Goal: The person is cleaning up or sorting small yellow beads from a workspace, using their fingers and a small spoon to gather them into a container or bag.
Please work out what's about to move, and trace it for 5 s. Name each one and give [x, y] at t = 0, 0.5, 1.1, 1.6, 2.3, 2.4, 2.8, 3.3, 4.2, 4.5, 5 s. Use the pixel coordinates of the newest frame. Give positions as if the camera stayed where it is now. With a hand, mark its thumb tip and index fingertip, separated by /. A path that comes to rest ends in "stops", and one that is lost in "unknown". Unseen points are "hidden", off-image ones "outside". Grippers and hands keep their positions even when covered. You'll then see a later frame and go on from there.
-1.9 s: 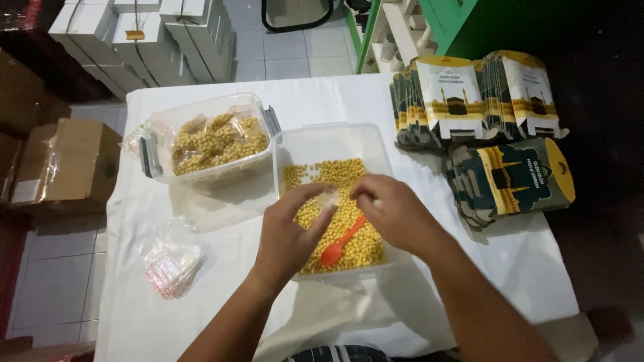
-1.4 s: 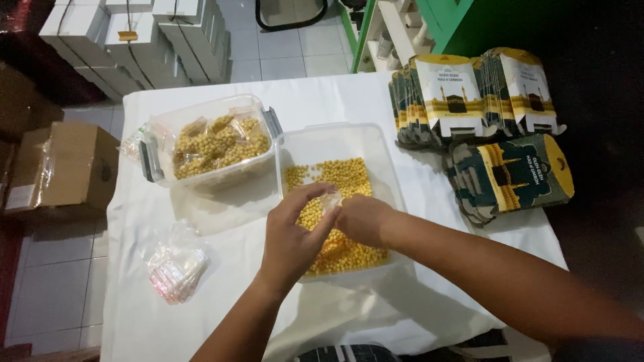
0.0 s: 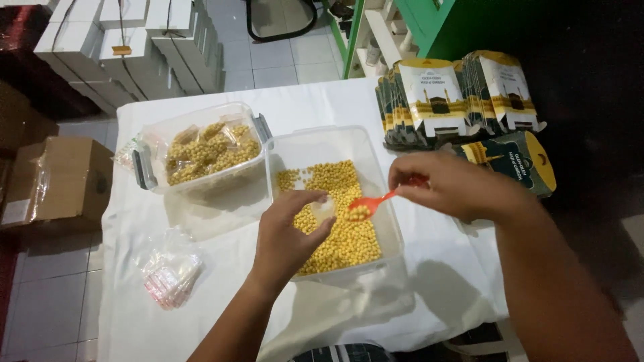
orange plastic spoon: [378, 201] [363, 196] [330, 243] [333, 239] [369, 197] [365, 196] [360, 196] [350, 205] [340, 233] [375, 204] [368, 195]
small clear plastic bag: [322, 209] [322, 217] [318, 206] [317, 205] [323, 221] [323, 220] [320, 221] [321, 213] [317, 207] [321, 213] [319, 222]
right hand: [403, 191]/[397, 199] [386, 187]/[385, 189] [346, 231]/[343, 232] [346, 228]/[346, 233] [389, 188]/[389, 198] [380, 187]/[388, 196] [382, 192]/[390, 204] [369, 200]/[372, 210] [354, 223]/[356, 227] [394, 198]/[389, 206] [384, 189]/[393, 197]

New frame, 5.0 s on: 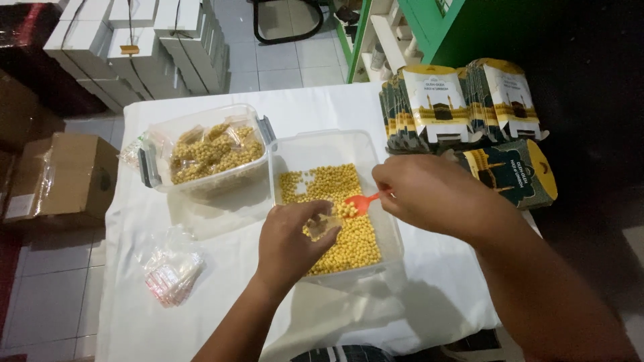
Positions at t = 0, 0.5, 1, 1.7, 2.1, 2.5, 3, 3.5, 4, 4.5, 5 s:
orange plastic spoon: [369, 199] [374, 191] [333, 261] [329, 253] stops
small clear plastic bag: [320, 225] [324, 216] [323, 213] [330, 213] [329, 217] [329, 216] [326, 215] [174, 156] hidden hidden hidden
small clear plastic bag: hidden hidden hidden hidden hidden hidden hidden hidden [173, 267] [164, 272] [231, 250]
left hand: [338, 229]/[329, 209] [336, 221]/[326, 203] [332, 213]/[322, 204] [315, 206]/[321, 202] [322, 208]/[322, 206] [327, 211]/[327, 212] [318, 209]/[316, 212] [160, 137]/[161, 143] [186, 270]/[173, 256] [180, 291]/[171, 295] [230, 250]/[230, 252]
right hand: [385, 194]/[394, 202] [396, 187]/[406, 198] [331, 260]/[343, 238] [330, 215]/[331, 201] [335, 208]/[334, 207] [333, 212]/[335, 216] [334, 209]/[340, 218] [319, 250]/[333, 246] [322, 249]/[339, 252] stops

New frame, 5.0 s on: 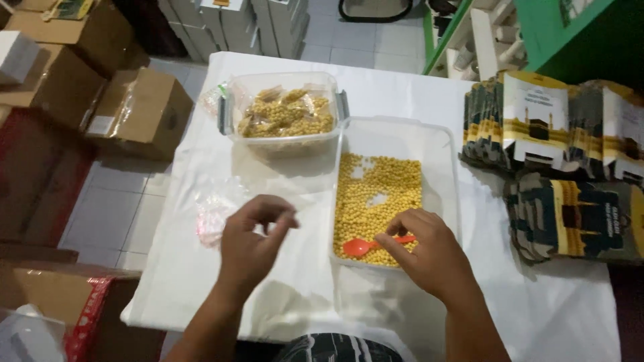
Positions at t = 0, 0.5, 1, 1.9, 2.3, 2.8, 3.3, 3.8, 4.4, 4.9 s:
small clear plastic bag: [292, 213] [407, 208] [406, 174] [408, 180] [409, 191] [403, 194] [405, 198] [399, 199] [394, 170] [393, 169]
left hand: [290, 213]/[291, 215] [407, 217]/[402, 214] [401, 185]/[404, 181] [405, 190]/[403, 188] [407, 196]/[400, 196] [398, 205]/[415, 184] [405, 214]/[417, 192] [403, 212]/[414, 194] [399, 181]/[403, 159] [401, 177]/[401, 156]
right hand: [379, 235]/[391, 246] [413, 220]/[408, 223] [419, 192]/[417, 200] [403, 195]/[407, 205] [411, 193]/[416, 203] [407, 194]/[411, 204] [406, 199]/[414, 209] [405, 194]/[417, 212] [392, 231]/[393, 231] [391, 247]/[394, 254]

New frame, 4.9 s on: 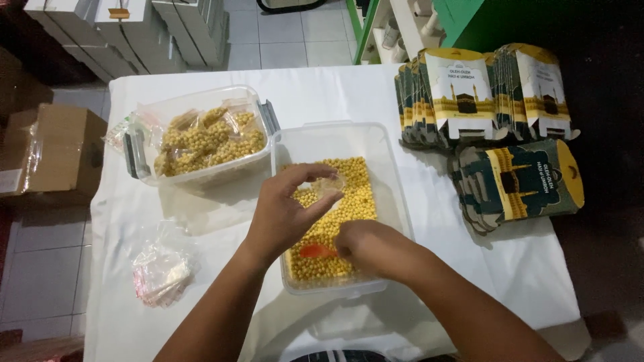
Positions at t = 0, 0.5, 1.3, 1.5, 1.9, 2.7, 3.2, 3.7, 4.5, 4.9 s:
orange plastic spoon: [330, 252] [321, 240] [334, 263] [344, 252] [377, 221] [383, 201] [355, 226] [341, 258] [393, 195] [388, 199]
small clear plastic bag: [328, 186] [325, 189] [327, 188] [328, 190] [328, 201] [330, 209] [325, 186] [326, 188] [330, 205] [330, 209]
left hand: [338, 193]/[334, 171] [337, 195]/[333, 172] [340, 194]/[332, 171] [342, 197]/[335, 172] [342, 210]/[338, 183] [344, 218]/[345, 193] [336, 188]/[332, 173] [336, 194]/[333, 172] [341, 212]/[343, 189] [346, 218]/[345, 195]
right hand: [352, 253]/[357, 259] [338, 256]/[346, 257] [341, 257]/[344, 260] [356, 244]/[357, 252] [402, 214]/[393, 222] [399, 200]/[400, 208] [379, 231]/[377, 233] [350, 251]/[352, 256] [417, 193]/[400, 185] [408, 194]/[398, 200]

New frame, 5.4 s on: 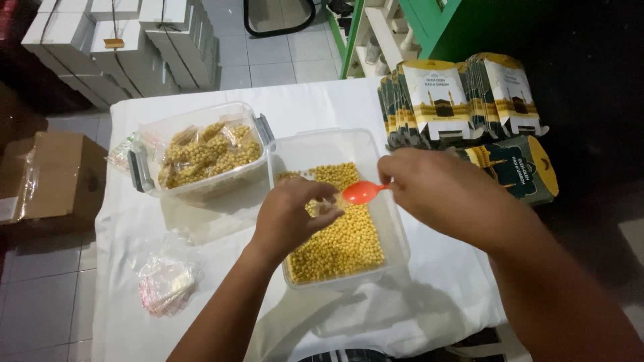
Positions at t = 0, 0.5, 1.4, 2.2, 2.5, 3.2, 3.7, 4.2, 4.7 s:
orange plastic spoon: [376, 189] [358, 227] [361, 224] [360, 187] [379, 177] [336, 256] [361, 215] [368, 187] [370, 187]
small clear plastic bag: [322, 206] [322, 191] [322, 200] [319, 204] [320, 193] [318, 194] [321, 194] [318, 202] [315, 201]
left hand: [337, 212]/[337, 194] [334, 199]/[326, 179] [336, 203]/[330, 187] [337, 211]/[332, 187] [331, 202]/[329, 178] [331, 196]/[327, 177] [332, 203]/[327, 169] [332, 208]/[333, 173] [332, 206]/[328, 169]
right hand: [393, 186]/[388, 190] [365, 215]/[365, 220] [374, 214]/[365, 218] [376, 193]/[392, 202] [401, 175]/[408, 190] [351, 252]/[351, 256] [378, 215]/[371, 217] [383, 186]/[383, 192] [389, 186]/[381, 185]

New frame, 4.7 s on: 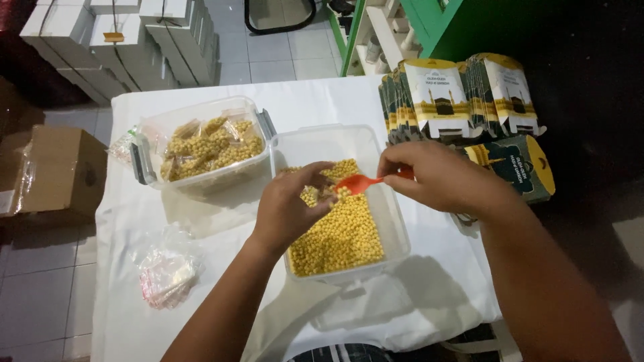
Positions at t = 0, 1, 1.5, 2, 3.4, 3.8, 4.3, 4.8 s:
orange plastic spoon: [370, 182] [322, 234] stops
small clear plastic bag: [317, 194] [332, 185] [331, 183] [336, 187] [270, 152] [196, 149] hidden hidden
left hand: [333, 200]/[330, 163] [323, 180]/[325, 171] [331, 184]/[324, 163] [333, 184]/[329, 181] [260, 142]/[257, 144] [195, 170]/[180, 150] [174, 293]/[173, 286] [185, 294]/[151, 316]
right hand: [390, 180]/[382, 179] [329, 197]/[325, 185] [342, 178]/[336, 179] [343, 179]/[341, 181] [346, 215]/[367, 221] [337, 236]/[350, 240] [334, 243]/[351, 244] [333, 244]/[349, 244]

